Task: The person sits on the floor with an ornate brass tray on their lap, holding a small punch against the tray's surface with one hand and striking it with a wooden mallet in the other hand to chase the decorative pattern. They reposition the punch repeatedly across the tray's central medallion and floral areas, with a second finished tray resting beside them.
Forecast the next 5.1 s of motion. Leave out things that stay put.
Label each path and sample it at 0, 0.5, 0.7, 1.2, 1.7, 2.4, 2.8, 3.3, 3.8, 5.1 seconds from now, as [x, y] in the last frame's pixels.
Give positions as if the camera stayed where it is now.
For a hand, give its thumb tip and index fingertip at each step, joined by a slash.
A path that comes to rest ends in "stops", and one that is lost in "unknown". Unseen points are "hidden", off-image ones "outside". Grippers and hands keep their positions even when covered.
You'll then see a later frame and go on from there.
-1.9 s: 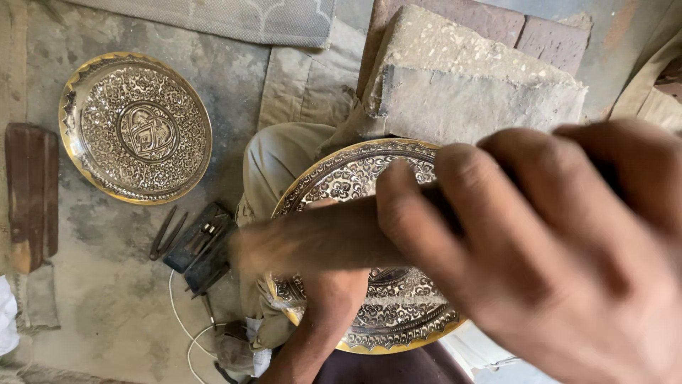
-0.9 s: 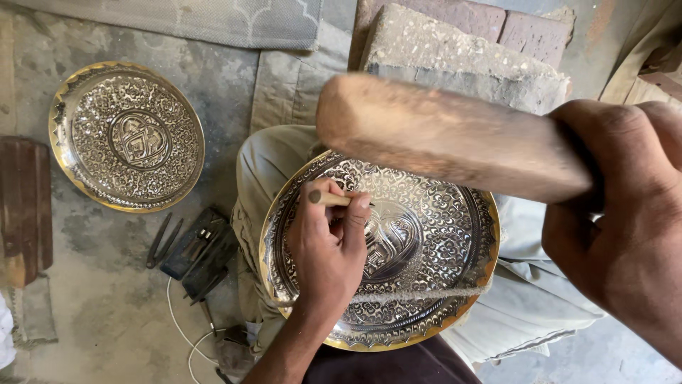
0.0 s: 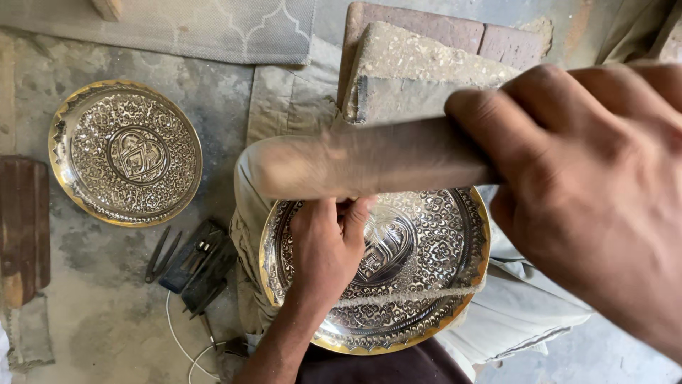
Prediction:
wooden mallet stick: [426, 155] [497, 117] [509, 132] [541, 143] [444, 142] [531, 151] [578, 230] [555, 217] [563, 233] [507, 184]
small metal punch: [346, 203] [370, 179] [380, 178] [340, 180] [344, 192] [391, 175] [419, 187] [424, 194] [421, 180] [392, 184]
left hand: [373, 198]/[354, 198] [388, 195]/[371, 172] [390, 197]/[375, 171] [368, 186]/[350, 186] [372, 196]/[351, 202] [402, 194]/[387, 177] [413, 204]/[432, 170] [401, 197]/[430, 184] [420, 202]/[429, 175] [400, 194]/[391, 177]
right hand: [500, 153]/[464, 101] [545, 164]/[542, 117] [547, 175]/[551, 126] [565, 191]/[590, 131] [498, 159]/[492, 89] [571, 193]/[567, 150] [561, 264]/[588, 233] [522, 242]/[549, 220] [529, 263]/[555, 240] [557, 203]/[551, 160]

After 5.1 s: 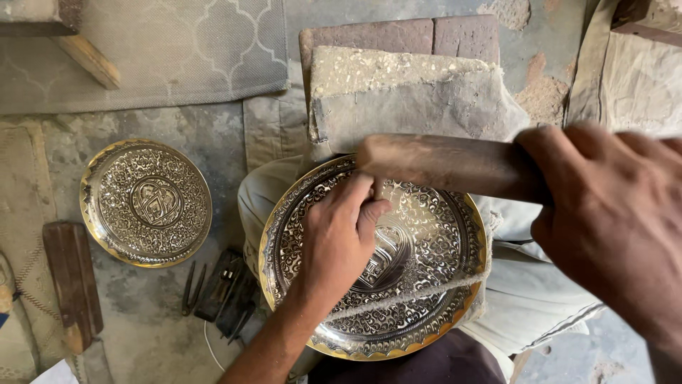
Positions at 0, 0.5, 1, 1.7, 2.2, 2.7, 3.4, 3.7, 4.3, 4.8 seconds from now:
wooden mallet stick: [490, 169] [465, 160] [437, 154] [542, 163] [560, 228] [584, 229] [512, 220] [585, 208] [400, 193] [360, 202]
small metal punch: [377, 189] [351, 198] [349, 202] [398, 188] [429, 205] [396, 190] [416, 202] [336, 203] [336, 250] [343, 238]
left hand: [387, 198]/[375, 183] [373, 199]/[355, 206] [372, 204]/[355, 207] [402, 205]/[397, 182] [405, 208]/[428, 198] [400, 209]/[405, 172] [400, 206]/[413, 191] [365, 199]/[348, 196] [359, 224]/[351, 230] [367, 221]/[359, 220]
right hand: [544, 179]/[528, 137] [528, 169]/[501, 115] [500, 169]/[474, 102] [574, 193]/[573, 144] [535, 255]/[561, 230] [554, 257]/[589, 239] [543, 254]/[543, 213] [557, 241]/[593, 207] [457, 169]/[433, 118] [431, 189]/[413, 147]

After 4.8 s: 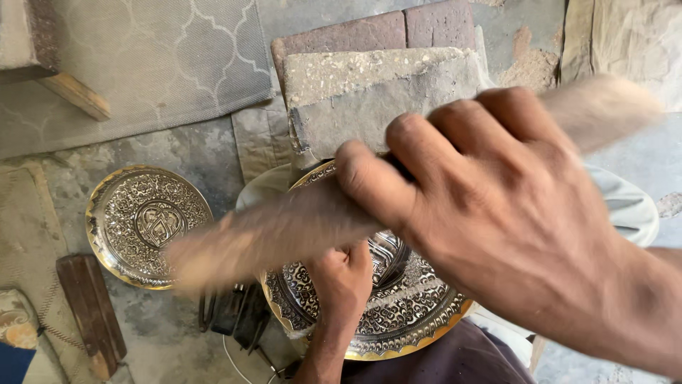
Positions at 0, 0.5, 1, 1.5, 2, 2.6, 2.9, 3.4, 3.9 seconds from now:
wooden mallet stick: [346, 208] [383, 184] [408, 172] [597, 153] [623, 229] [562, 130] [512, 149] [515, 118] [547, 96]
small metal punch: [344, 240] [348, 225] [333, 215] [315, 203] [323, 202] [387, 178] stops
left hand: [365, 220]/[358, 220] [371, 215]/[360, 211] [383, 212]/[368, 206] [350, 204]/[332, 199] [349, 214]/[328, 196] [393, 202]/[385, 172] [392, 203]/[382, 176] [392, 205]/[388, 170] [392, 203]/[387, 169]
right hand: [416, 185]/[392, 147] [424, 152]/[419, 116] [452, 163]/[438, 122] [564, 210]/[561, 165] [580, 256]/[605, 249] [554, 167]/[585, 113] [558, 157]/[536, 122] [528, 167]/[533, 124] [509, 166]/[527, 123]

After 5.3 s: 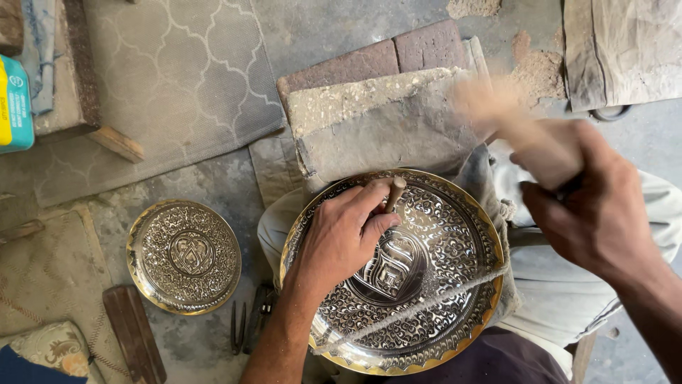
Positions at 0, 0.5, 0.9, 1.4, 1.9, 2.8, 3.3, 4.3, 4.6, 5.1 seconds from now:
wooden mallet stick: [533, 141] [556, 150] [515, 180] [546, 161] [502, 184] [522, 162] [510, 187] [581, 193] [537, 200] [587, 198]
small metal punch: [393, 197] [394, 198] [395, 200] [393, 208] [396, 210] [398, 208] [396, 211] [422, 205] [428, 206] [433, 207]
left hand: [399, 215]/[392, 187] [398, 217]/[396, 182] [398, 217]/[397, 185] [403, 225]/[397, 192] [403, 225]/[394, 200] [402, 227]/[395, 202] [401, 227]/[394, 203] [429, 225]/[433, 189] [429, 223]/[430, 195] [430, 227]/[435, 196]
right hand: [527, 185]/[537, 138] [543, 201]/[568, 161] [560, 220]/[552, 168] [586, 181]/[582, 136] [550, 197]/[530, 155] [532, 198]/[531, 154] [535, 197]/[529, 159] [611, 226]/[603, 155] [593, 238]/[564, 171] [577, 237]/[611, 168]

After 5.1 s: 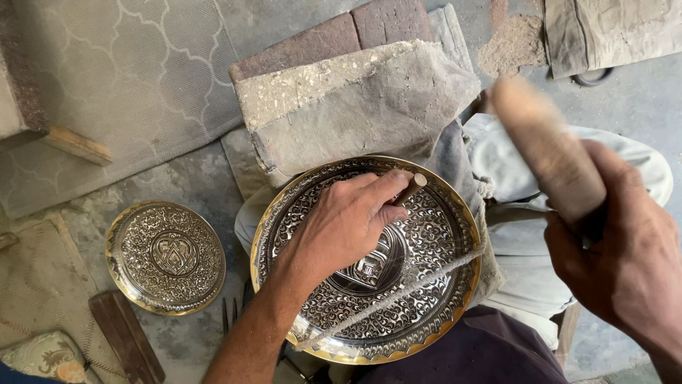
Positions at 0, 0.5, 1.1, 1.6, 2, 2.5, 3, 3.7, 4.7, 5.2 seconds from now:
wooden mallet stick: [563, 171] [531, 192] [568, 196] [607, 170] [563, 197] [575, 214] [567, 234] [519, 223] [517, 183] [549, 174]
small metal punch: [408, 191] [413, 194] [419, 196] [423, 197] [424, 198] [426, 199] [427, 203] [419, 202] [399, 196] [401, 196]
left hand: [406, 212]/[409, 179] [407, 212]/[413, 180] [410, 214]/[417, 183] [409, 216]/[420, 185] [406, 215]/[421, 184] [408, 218]/[423, 187] [408, 220]/[427, 188] [404, 221]/[415, 193] [391, 211]/[398, 186] [390, 212]/[399, 184]
right hand: [554, 211]/[585, 138] [571, 229]/[570, 165] [555, 232]/[580, 177] [543, 228]/[587, 174] [555, 241]/[583, 184] [556, 273]/[588, 206] [555, 279]/[604, 206] [531, 254]/[537, 191] [548, 220]/[545, 161] [522, 204]/[547, 168]

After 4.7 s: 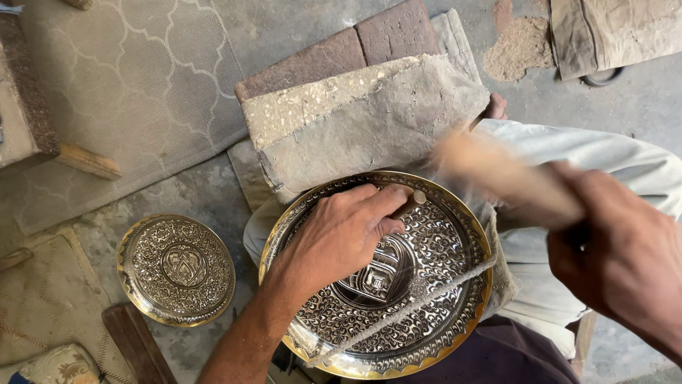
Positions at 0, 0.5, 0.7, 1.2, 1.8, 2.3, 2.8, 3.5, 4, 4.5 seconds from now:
wooden mallet stick: [527, 190] [561, 181] [564, 167] [518, 210] [611, 186] [535, 217] [633, 179] [583, 209] [600, 188] [600, 172]
small metal punch: [408, 207] [410, 207] [411, 207] [408, 207] [421, 204] stops
left hand: [400, 223]/[406, 197] [399, 223]/[408, 195] [401, 225]/[410, 195] [403, 227]/[411, 195] [404, 224]/[420, 189] [409, 229]/[419, 195] stops
right hand: [561, 228]/[556, 167] [534, 212]/[558, 175] [524, 212]/[546, 173] [546, 234]/[535, 190] [561, 246]/[570, 193] [566, 243]/[571, 201] [569, 241]/[580, 219] [572, 240]/[587, 199] [557, 234]/[539, 215] [544, 233]/[539, 205]

